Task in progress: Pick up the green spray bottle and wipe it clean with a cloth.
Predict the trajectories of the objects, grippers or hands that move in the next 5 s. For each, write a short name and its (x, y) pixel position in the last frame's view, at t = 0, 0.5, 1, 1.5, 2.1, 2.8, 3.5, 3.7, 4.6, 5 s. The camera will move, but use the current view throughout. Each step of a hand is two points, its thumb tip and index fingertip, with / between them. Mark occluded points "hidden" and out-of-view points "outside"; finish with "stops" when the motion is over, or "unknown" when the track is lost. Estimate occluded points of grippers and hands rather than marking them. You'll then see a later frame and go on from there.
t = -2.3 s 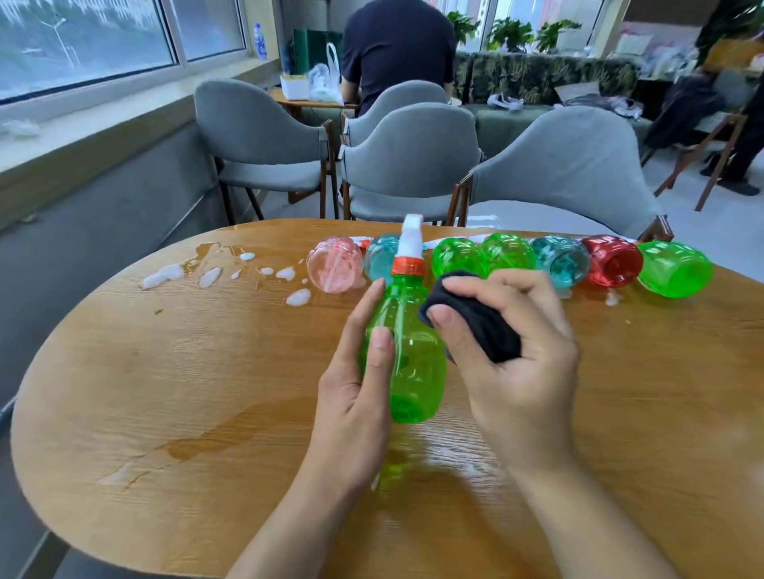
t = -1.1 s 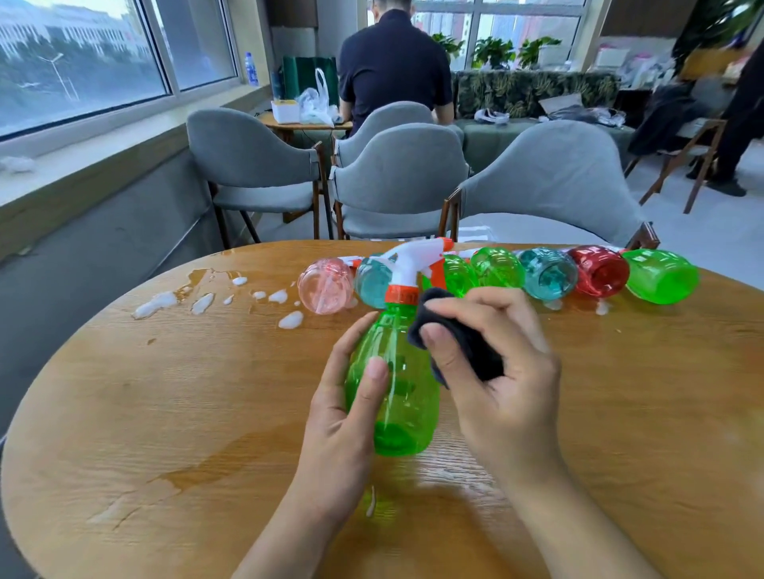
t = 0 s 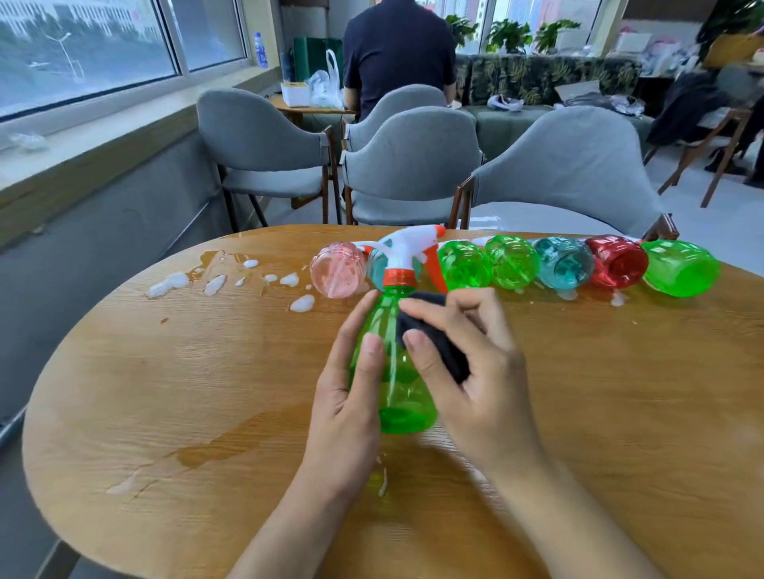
green spray bottle: (394, 352) (370, 332) (406, 348) (361, 329) (372, 333) (384, 340) (353, 324) (372, 327) (379, 333) (387, 346)
dark gray cloth: (432, 337) (467, 378) (475, 325) (402, 399) (468, 344) (439, 350) (438, 364) (412, 376) (424, 372) (451, 344)
left hand: (380, 335)/(385, 291) (333, 308)/(347, 276) (393, 340)/(392, 292) (328, 309)/(340, 276) (335, 313)/(343, 274) (356, 321)/(366, 290) (313, 310)/(330, 281) (339, 311)/(353, 286) (337, 313)/(346, 280) (371, 327)/(363, 303)
right hand: (416, 329)/(409, 303) (455, 364)/(447, 350) (459, 316)/(460, 288) (386, 404)/(376, 386) (455, 327)/(445, 314) (430, 341)/(417, 315) (431, 352)/(427, 338) (407, 380)/(408, 361) (434, 353)/(401, 351) (465, 320)/(439, 306)

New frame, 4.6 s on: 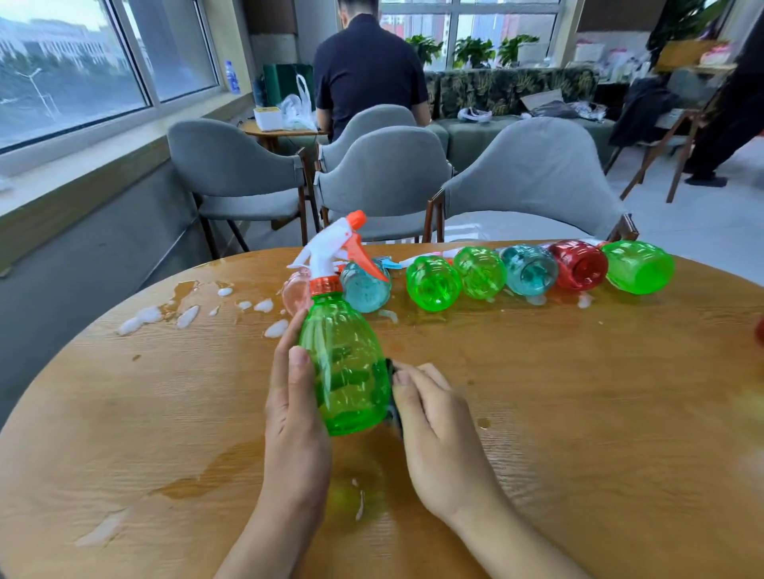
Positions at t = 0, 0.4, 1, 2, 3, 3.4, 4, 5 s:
green spray bottle: (341, 358) (350, 370) (349, 422) (327, 418) (328, 417) (316, 412) (303, 413) (314, 417)
dark gray cloth: (393, 392) (414, 362) (427, 323) (380, 308) (379, 305) (433, 283) (397, 306) (388, 281)
left hand: (296, 342)/(307, 307) (332, 353)/(326, 329) (356, 419)/(330, 362) (332, 421)/(307, 361) (334, 422)/(308, 362) (320, 412)/(297, 358) (296, 414)/(284, 357) (311, 416)/(295, 360)
right hand: (400, 371)/(369, 371) (425, 338)/(400, 326) (402, 319)/(407, 297) (353, 305)/(357, 295) (352, 300)/(356, 291) (413, 272)/(413, 267) (378, 306)/(381, 295) (368, 278)/(369, 268)

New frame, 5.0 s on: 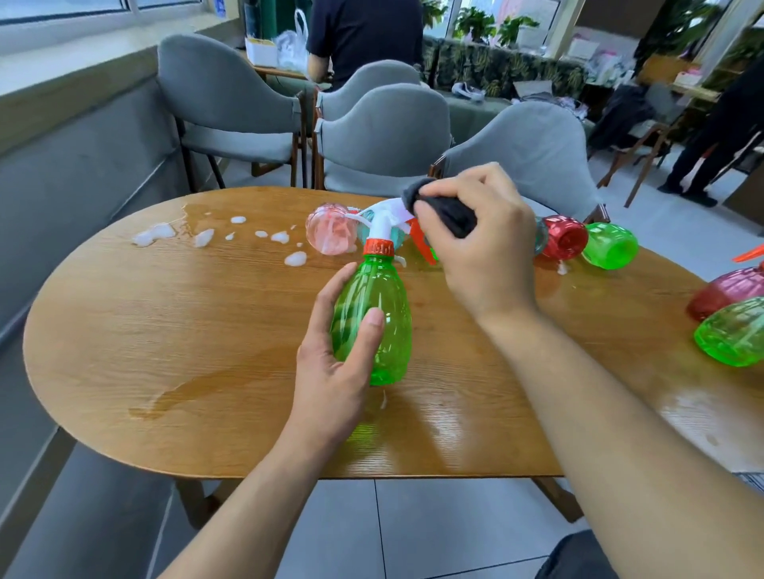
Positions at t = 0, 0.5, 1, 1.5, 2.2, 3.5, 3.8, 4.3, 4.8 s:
dark gray cloth: (444, 209) (434, 222) (461, 217) (455, 219) (383, 226) (443, 293) (445, 285) (440, 258) (406, 230)
left hand: (374, 309)/(356, 267) (373, 312)/(355, 266) (363, 311)/(348, 264) (369, 311)/(354, 268) (378, 318)/(359, 270) (335, 287)/(360, 276) (357, 301)/(366, 279) (402, 340)/(358, 279) (395, 333)/(354, 270)
right hand: (428, 204)/(429, 196) (416, 223)/(417, 211) (445, 193)/(442, 193) (430, 202)/(428, 200) (367, 226)/(366, 216) (423, 281)/(423, 268) (422, 273)/(424, 262) (416, 247)/(415, 236) (386, 226)/(387, 215)

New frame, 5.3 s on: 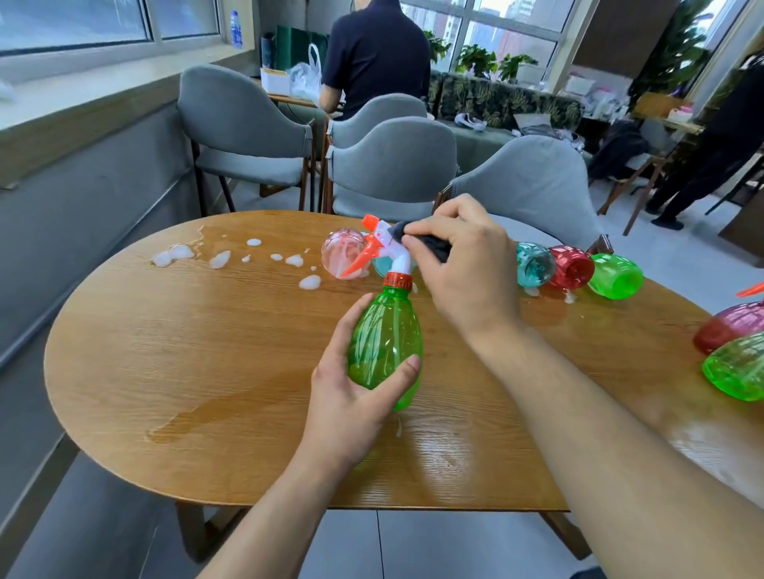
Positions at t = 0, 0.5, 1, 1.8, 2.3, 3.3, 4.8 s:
dark gray cloth: (427, 241) (403, 235) (388, 258) (439, 233) (449, 270) (432, 236) (436, 297)
left hand: (418, 365)/(379, 297) (421, 367)/(381, 299) (416, 363)/(373, 298) (409, 360)/(372, 299) (404, 359)/(366, 299) (427, 364)/(393, 301) (414, 355)/(376, 295)
right hand: (407, 234)/(407, 230) (387, 229)/(388, 225) (371, 260)/(374, 253) (407, 213)/(405, 213) (408, 258)/(412, 256) (400, 222)/(397, 215) (422, 266)/(418, 271)

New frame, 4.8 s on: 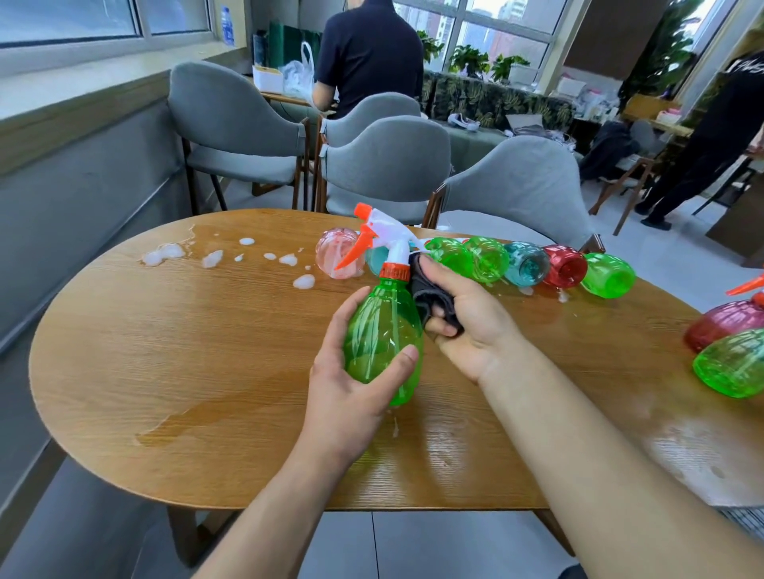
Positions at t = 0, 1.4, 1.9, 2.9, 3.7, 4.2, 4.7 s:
green spray bottle: (386, 332) (520, 328) (559, 355) outside outside outside outside
dark gray cloth: (432, 296) (535, 324) (603, 329) outside outside outside outside
left hand: (411, 355)/(372, 294) (538, 382)/(482, 274) (579, 389)/(516, 280) outside outside outside outside
right hand: (419, 265)/(414, 270) (524, 295)/(520, 290) (581, 317)/(577, 300) outside outside outside outside

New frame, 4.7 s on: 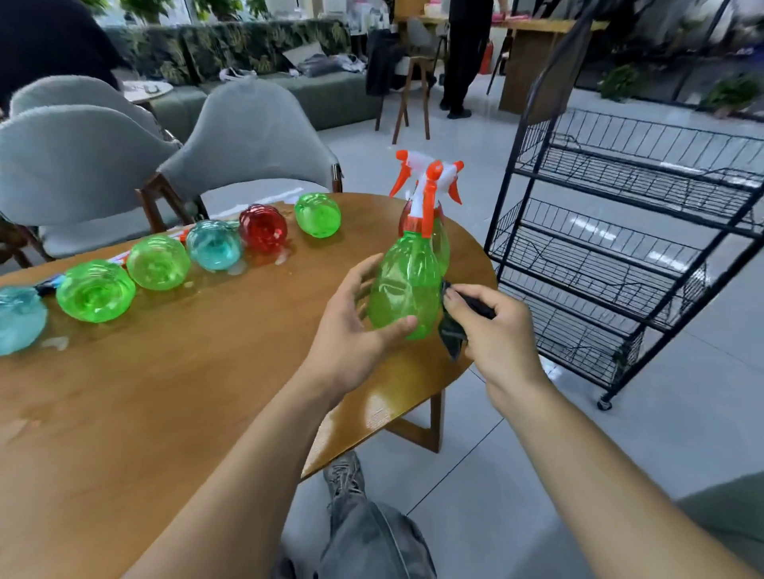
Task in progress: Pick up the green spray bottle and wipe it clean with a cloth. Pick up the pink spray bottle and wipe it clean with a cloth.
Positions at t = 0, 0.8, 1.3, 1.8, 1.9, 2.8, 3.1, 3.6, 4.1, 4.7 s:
green spray bottle: (408, 282) (424, 275) (423, 275) (423, 275) (423, 275) hidden hidden hidden hidden hidden
dark gray cloth: (458, 320) (465, 303) (476, 306) (302, 295) (213, 307) (40, 350) outside outside (17, 381) outside
left hand: (415, 324)/(384, 261) (425, 304)/(401, 254) (418, 304)/(381, 243) (234, 308)/(148, 214) (144, 332)/(41, 241) outside outside outside outside outside
right hand: (448, 292)/(445, 287) (458, 282)/(455, 277) (467, 282)/(466, 276) (279, 257)/(270, 255) (181, 271)/(170, 270) (14, 337)/(3, 338) outside outside (28, 359)/(13, 342) outside

